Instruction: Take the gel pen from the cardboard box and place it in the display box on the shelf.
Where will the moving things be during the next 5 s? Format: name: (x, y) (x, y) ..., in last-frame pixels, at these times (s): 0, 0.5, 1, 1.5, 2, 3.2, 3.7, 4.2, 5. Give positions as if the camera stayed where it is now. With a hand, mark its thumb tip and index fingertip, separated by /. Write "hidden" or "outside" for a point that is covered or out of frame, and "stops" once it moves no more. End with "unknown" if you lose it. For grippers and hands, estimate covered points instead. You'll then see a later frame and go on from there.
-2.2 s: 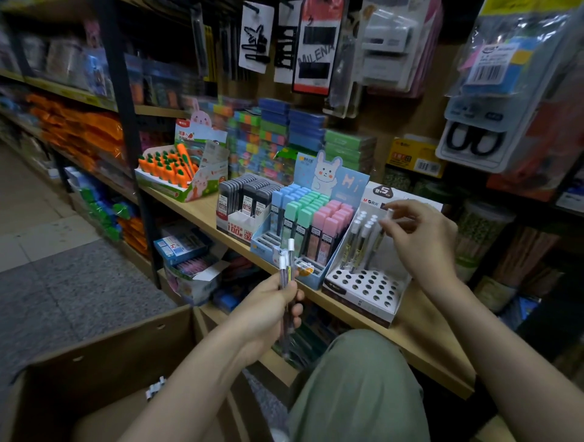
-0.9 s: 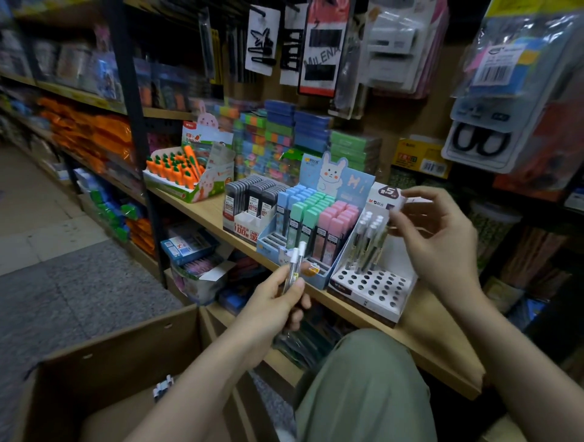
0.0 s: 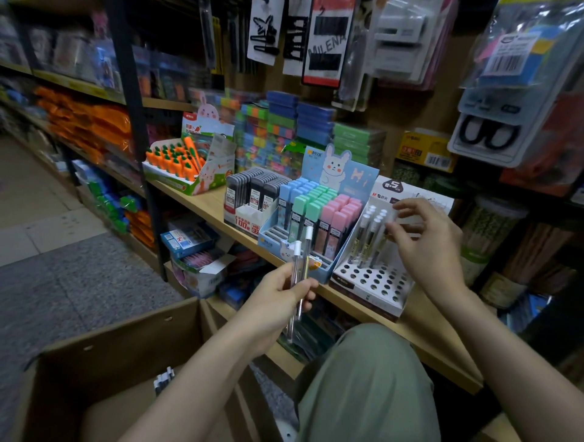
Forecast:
white-capped gel pen: (304, 269) (320, 267) (340, 251) (384, 239) (378, 250) hidden hidden hidden hidden
white-capped gel pen: (294, 288) (302, 283) (297, 285) (270, 287) (296, 283) (410, 233) (403, 238) (397, 241) hidden
left hand: (309, 281)/(321, 268) (320, 283)/(328, 275) (310, 276)/(326, 268) (278, 274)/(287, 264) (300, 285)/(313, 271) (366, 302)/(373, 278) (351, 296)/(372, 278) (347, 295)/(369, 277) (130, 408)/(128, 408)
right hand: (387, 220)/(392, 207) (388, 228)/(392, 210) (341, 229)/(345, 200) (385, 223)/(397, 208) (377, 236)/(386, 224) (417, 218)/(423, 200) (408, 218)/(420, 202) (395, 229)/(404, 223) (179, 363)/(183, 363)

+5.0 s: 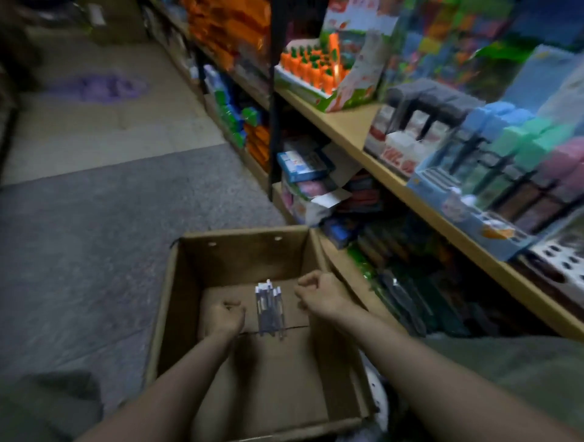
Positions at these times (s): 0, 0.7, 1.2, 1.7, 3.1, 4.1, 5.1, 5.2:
bunch of white-capped gel pens: (269, 308) (271, 301) (274, 303) (271, 305) (469, 260) (490, 264) outside outside
left hand: (242, 308)/(239, 306) (267, 302)/(255, 295) (268, 307)/(268, 305) (274, 286)/(276, 297) (507, 267)/(502, 258) (541, 275)/(532, 268) outside outside
right hand: (292, 288)/(297, 290) (273, 301)/(285, 293) (277, 305)/(281, 305) (285, 302)/(284, 298) outside outside outside outside

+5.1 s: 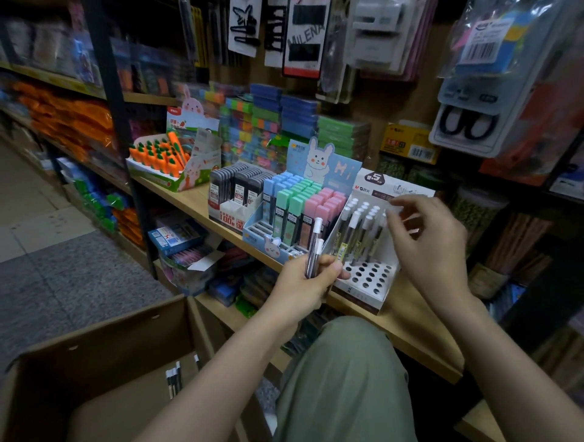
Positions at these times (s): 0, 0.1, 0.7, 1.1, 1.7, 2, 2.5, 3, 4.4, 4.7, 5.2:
bunch of white-capped gel pens: (313, 255) (316, 255) (288, 278) (288, 280) (288, 281) (299, 277) (294, 261) (335, 264) (406, 228) (393, 235) (394, 232)
white-capped gel pen: hidden hidden (385, 235) (378, 236) (372, 238) hidden hidden hidden hidden hidden hidden
white-capped gel pen: hidden hidden hidden hidden (301, 272) (321, 262) (397, 230) (376, 241) hidden hidden hidden
left hand: (338, 262)/(341, 263) (342, 261)/(347, 262) (305, 274)/(312, 260) (303, 282)/(309, 260) (307, 286)/(319, 269) (319, 276)/(334, 273) (293, 264)/(309, 276) (333, 268)/(337, 263) (349, 275)/(350, 256) (342, 292)/(352, 273) (338, 288)/(345, 269)
right hand: (386, 211)/(387, 201) (365, 227)/(368, 212) (387, 215)/(401, 200) (382, 216)/(390, 206) (381, 224)/(388, 205) (330, 242)/(330, 214) (399, 218)/(410, 191) (383, 227)/(387, 207) (419, 207)/(433, 182) (401, 216)/(410, 200) (399, 212)/(406, 201)

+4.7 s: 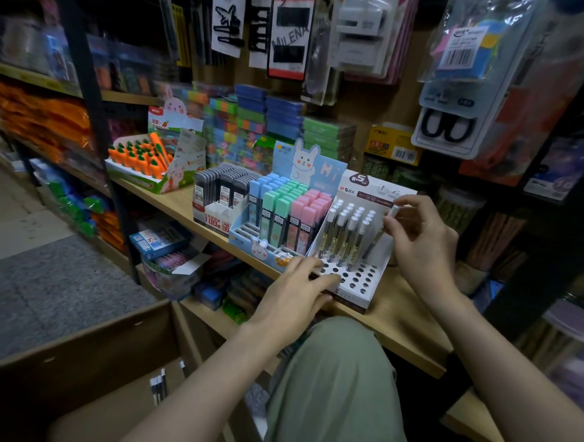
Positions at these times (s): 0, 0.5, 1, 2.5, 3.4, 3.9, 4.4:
bunch of white-capped gel pens: (159, 387) (159, 387) (159, 387) (157, 385) (155, 396) (116, 365) (157, 291)
left hand: (330, 292)/(339, 274) (326, 288)/(333, 270) (316, 288)/(342, 270) (137, 410)/(141, 400) (146, 406)/(155, 398) (123, 354)/(133, 352) (177, 278)/(181, 284)
right hand: (386, 216)/(394, 200) (384, 213)/(391, 201) (383, 222)/(384, 209) (143, 400)/(156, 377) (153, 408)/(151, 405) (130, 368)/(118, 365) (220, 280)/(202, 291)

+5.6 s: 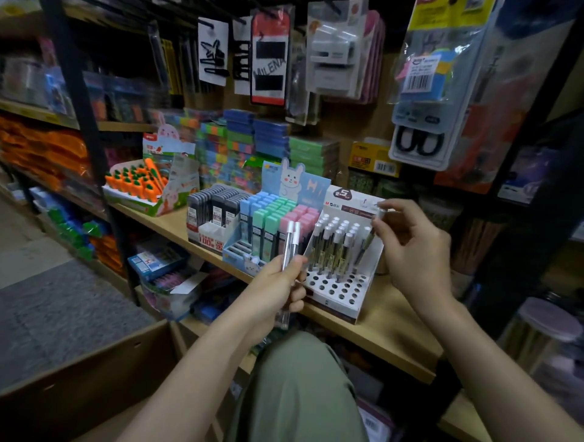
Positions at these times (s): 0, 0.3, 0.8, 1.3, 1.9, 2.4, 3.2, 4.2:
bunch of white-capped gel pens: (289, 266) (284, 271) (291, 274) (300, 275) (284, 264) (283, 272) (297, 270) (257, 280)
white-capped gel pen: (368, 239) (362, 248) (356, 251) hidden hidden hidden hidden hidden
white-capped gel pen: hidden hidden hidden (320, 250) (364, 236) (359, 251) hidden hidden
white-capped gel pen: hidden hidden hidden hidden hidden hidden (312, 249) (363, 248)
left hand: (301, 255)/(310, 262) (296, 270)/(304, 262) (303, 270)/(311, 257) (315, 272)/(328, 269) (297, 261)/(308, 255) (293, 280)/(302, 266) (311, 270)/(325, 269) (274, 278)/(287, 276)
right hand: (375, 221)/(379, 204) (368, 231)/(370, 216) (360, 233)/(364, 224) (327, 233)/(327, 210) (362, 217)/(378, 204) (358, 234)/(372, 232) (336, 230)/(338, 209) (366, 236)/(373, 214)

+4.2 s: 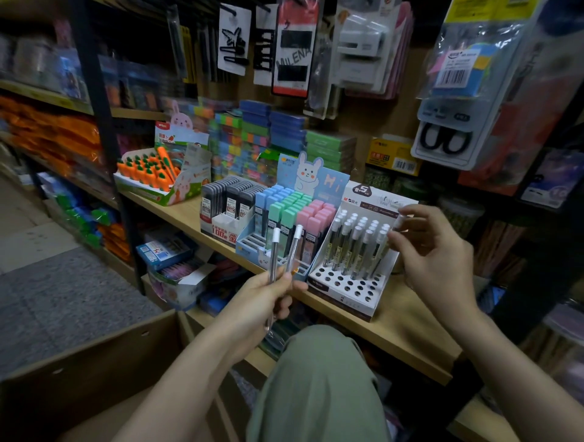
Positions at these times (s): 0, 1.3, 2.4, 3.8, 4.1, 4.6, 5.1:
bunch of white-capped gel pens: (275, 273) (297, 275) (328, 269) (338, 260) (339, 258) (369, 260) (390, 250)
white-capped gel pen: (291, 260) (329, 260) (394, 247) (388, 251) (390, 251) hidden hidden
left hand: (292, 272)/(305, 271) (322, 281)/(331, 275) (333, 263)/(350, 266) (336, 273)/(349, 266) (338, 273)/(352, 268) (361, 276)/(365, 264) (360, 303)/(356, 280)
right hand: (388, 234)/(397, 212) (350, 240)/(356, 217) (396, 231)/(404, 221) (396, 227)/(397, 224) (397, 226)/(400, 218) (373, 244)/(375, 224) (398, 231)/(401, 216)

